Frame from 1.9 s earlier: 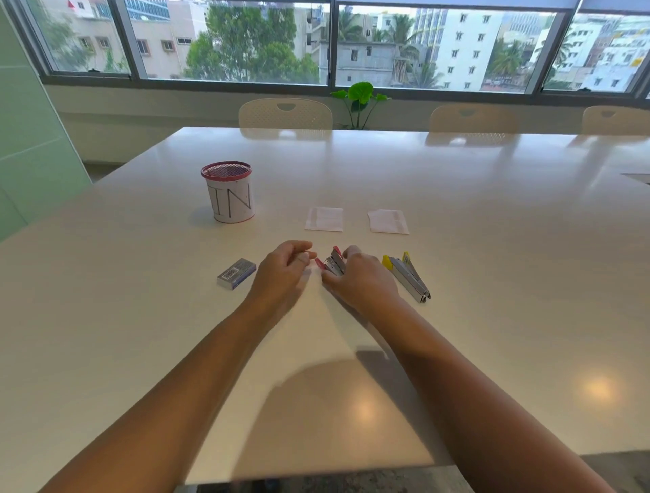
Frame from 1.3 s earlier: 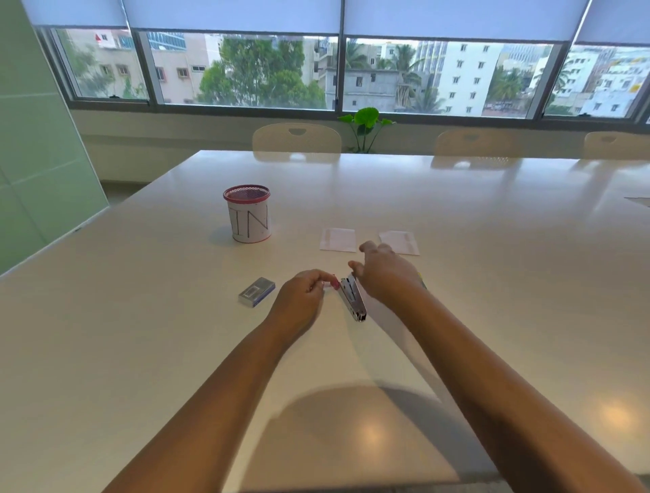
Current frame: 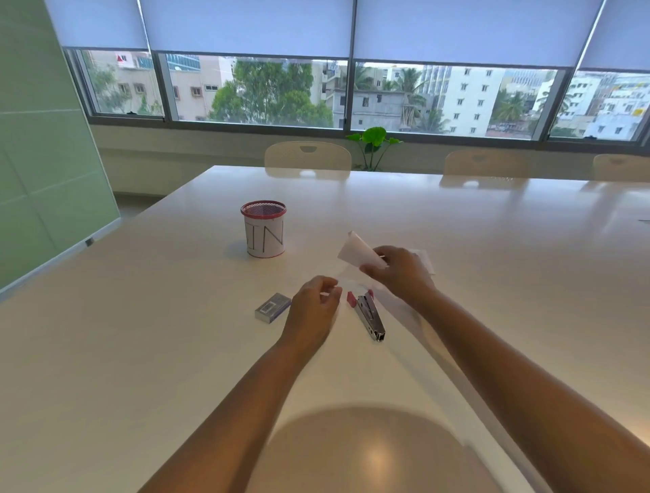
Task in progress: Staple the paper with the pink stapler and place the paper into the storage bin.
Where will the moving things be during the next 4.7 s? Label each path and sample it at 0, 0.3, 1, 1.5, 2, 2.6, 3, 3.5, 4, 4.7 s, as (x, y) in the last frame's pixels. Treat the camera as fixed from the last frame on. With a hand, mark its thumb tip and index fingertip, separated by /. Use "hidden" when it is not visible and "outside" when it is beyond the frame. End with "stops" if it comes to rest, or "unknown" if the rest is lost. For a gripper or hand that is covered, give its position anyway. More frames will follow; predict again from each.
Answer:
white paper slip: (359, 252) (358, 259) (362, 275) (355, 276) (348, 273) (347, 271) (347, 272) (345, 272) (346, 272) (358, 275)
left hand: (338, 284)/(337, 278) (332, 275)/(334, 275) (346, 292)/(348, 291) (352, 292)/(354, 293) (347, 287)/(353, 288) (347, 286)/(355, 285) (348, 286)/(357, 285) (348, 287)/(355, 288) (347, 285)/(353, 289) (352, 288)/(355, 292)
right hand: (361, 264)/(369, 253) (357, 267)/(354, 273) (369, 254)/(370, 244) (353, 274)/(354, 254) (351, 271)/(354, 262) (353, 268)/(358, 265) (357, 268)/(362, 263) (355, 270)/(362, 262) (351, 272)/(360, 262) (352, 275)/(351, 283)

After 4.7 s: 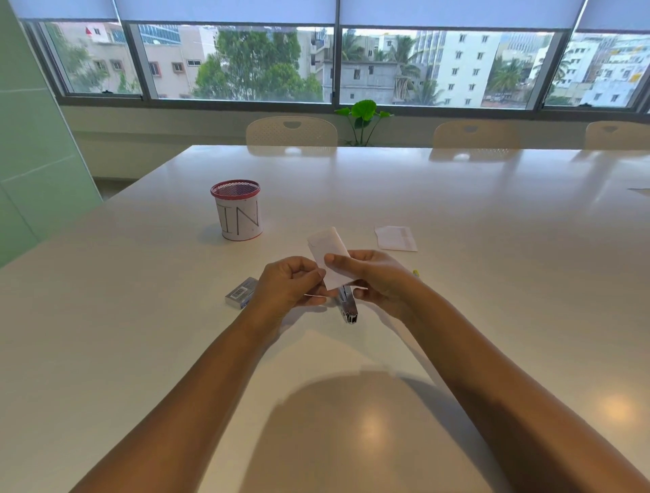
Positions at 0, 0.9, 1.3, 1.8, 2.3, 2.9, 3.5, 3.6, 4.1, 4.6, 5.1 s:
white paper slip: (330, 255) (328, 271) (339, 281) (337, 281) (338, 282) (332, 272) (323, 258) (325, 255) (313, 245) (312, 257) (311, 256)
left hand: (325, 270)/(327, 274) (312, 260)/(311, 265) (320, 266)/(319, 271) (318, 263)/(315, 270) (320, 264)/(318, 272) (316, 261)/(315, 266) (312, 261)/(313, 266) (318, 264)/(319, 270) (320, 265)/(320, 272) (316, 261)/(322, 257) (296, 250)/(299, 259)
right hand: (324, 256)/(325, 264) (323, 258)/(327, 268) (332, 248)/(331, 259) (332, 251)/(331, 260) (338, 245)/(337, 254) (334, 250)/(334, 254) (331, 258)/(332, 262) (332, 255)/(334, 258) (325, 260)/(328, 260) (323, 262)/(321, 269) (333, 247)/(339, 235)

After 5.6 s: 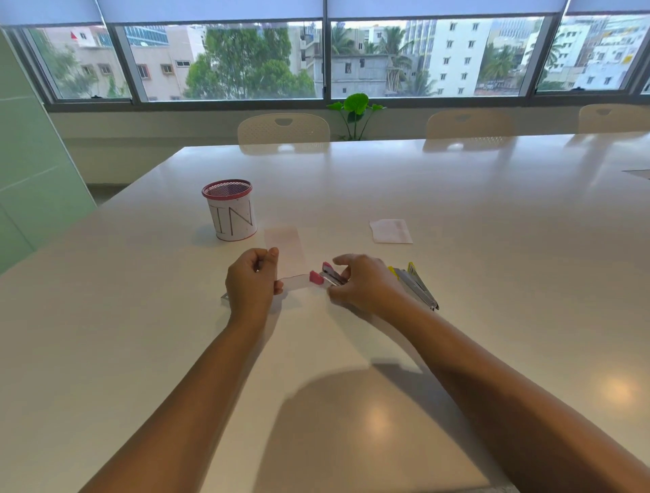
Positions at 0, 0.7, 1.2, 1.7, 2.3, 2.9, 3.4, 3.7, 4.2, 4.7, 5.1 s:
white paper slip: (286, 251) (295, 250) (315, 259) (322, 262) (323, 256) (322, 254) (327, 254) (317, 253) (297, 253) (301, 257) (305, 256)
pink stapler: (331, 276) (344, 258) (332, 270) (328, 275) (333, 269) (329, 267) (349, 288) (354, 285) (348, 265) (343, 293) (342, 298)
left hand: (269, 244)/(268, 250) (277, 242)/(278, 246) (300, 251)/(300, 251) (310, 254)/(309, 249) (337, 269)/(330, 253) (333, 260)/(326, 251) (316, 257)/(321, 250) (319, 258)/(319, 250) (290, 256)/(286, 248) (294, 258)/(284, 244) (294, 260)/(285, 245)
right hand: (331, 287)/(330, 257) (321, 259)/(329, 233) (308, 271)/(312, 266) (307, 271)/(310, 266) (314, 268)/(315, 254) (312, 261)/(318, 257) (310, 253)/(320, 260) (313, 247)/(317, 258) (332, 255)/(346, 241) (329, 257)/(346, 259) (330, 261)/(325, 229)

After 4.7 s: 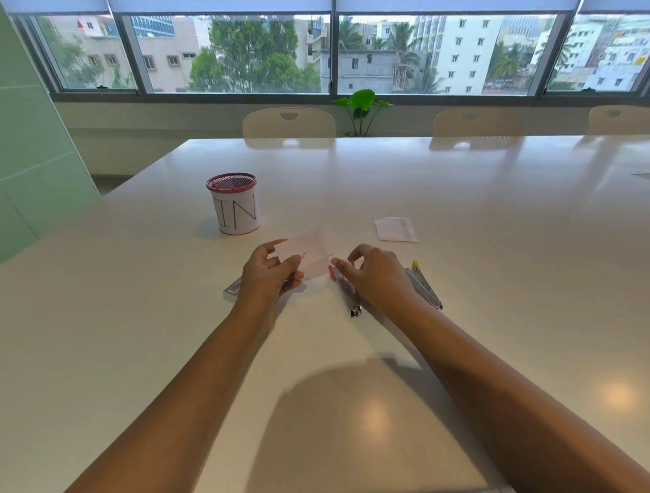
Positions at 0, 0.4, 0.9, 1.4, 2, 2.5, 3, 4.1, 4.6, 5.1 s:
white paper slip: (305, 253) (308, 252) (314, 247) (311, 253) (317, 257) (319, 266) (320, 267) (321, 267) (271, 185) (222, 166)
left hand: (298, 254)/(288, 239) (298, 256)/(289, 240) (307, 244)/(303, 237) (303, 248)/(307, 245) (307, 252)/(308, 251) (317, 257)/(320, 258) (318, 258)/(323, 256) (313, 258)/(321, 259) (252, 175)/(258, 178) (218, 155)/(206, 151)
right hand: (333, 254)/(349, 256) (334, 257)/(329, 225) (332, 242)/(332, 238) (325, 253)/(325, 258) (325, 252)/(327, 261) (321, 258)/(332, 271) (319, 253)/(329, 274) (325, 245)/(331, 263) (346, 222)/(339, 239) (331, 229)/(326, 244)

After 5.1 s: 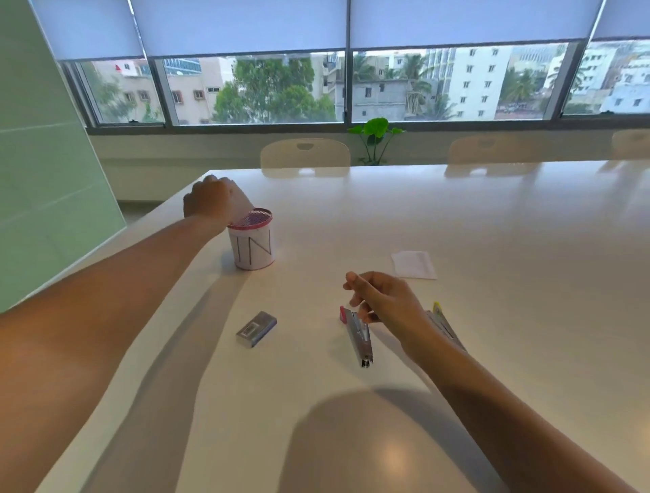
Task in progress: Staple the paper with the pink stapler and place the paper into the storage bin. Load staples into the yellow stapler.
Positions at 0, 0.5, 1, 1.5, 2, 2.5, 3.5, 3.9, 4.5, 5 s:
yellow stapler: (444, 325) (444, 325) (444, 325) (436, 332) (400, 317) (361, 318) (398, 305) (356, 329) stops
left hand: (235, 194)/(224, 189) (248, 207)/(238, 203) (321, 258)/(313, 264) (386, 328)/(377, 317) (355, 299)/(354, 303) (336, 288)/(352, 318) (365, 302)/(389, 336) (353, 289)/(372, 323) (356, 297)/(373, 324) (355, 299)/(372, 331)
right hand: (348, 271)/(343, 286) (343, 273)/(341, 291) (337, 293)/(344, 299) (405, 317)/(432, 284) (372, 297)/(374, 277) (343, 284)/(342, 274) (419, 243)/(403, 235) (393, 254)/(387, 248) (362, 274)/(355, 253) (360, 276)/(357, 264)

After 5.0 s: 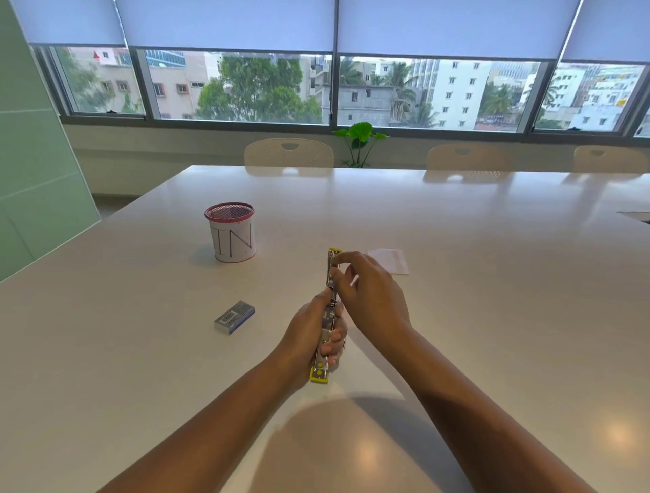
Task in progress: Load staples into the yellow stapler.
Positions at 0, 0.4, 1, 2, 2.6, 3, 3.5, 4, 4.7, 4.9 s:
yellow stapler: (328, 315) (332, 315) (330, 316) (328, 310) (383, 299) (386, 325) (397, 368) stops
small grey and blue staple box: (235, 317) (235, 317) (235, 317) (235, 317) (235, 317) (250, 309) (271, 309) (295, 288) (302, 291) (301, 289)
left hand: (330, 289)/(344, 318) (332, 290)/(343, 328) (331, 290)/(340, 324) (323, 282)/(340, 310) (300, 265)/(299, 271) (274, 314)/(230, 287) (284, 283)/(271, 294) (288, 258)/(289, 273) (293, 268)/(286, 283) (291, 267)/(286, 280)
right hand: (334, 267)/(333, 257) (334, 265)/(337, 249) (332, 263)/(337, 246) (335, 255)/(340, 259) (370, 253)/(360, 262) (371, 282)/(373, 295) (379, 268)/(381, 277) (310, 280)/(315, 257) (309, 290)/(312, 284) (314, 288)/(316, 283)

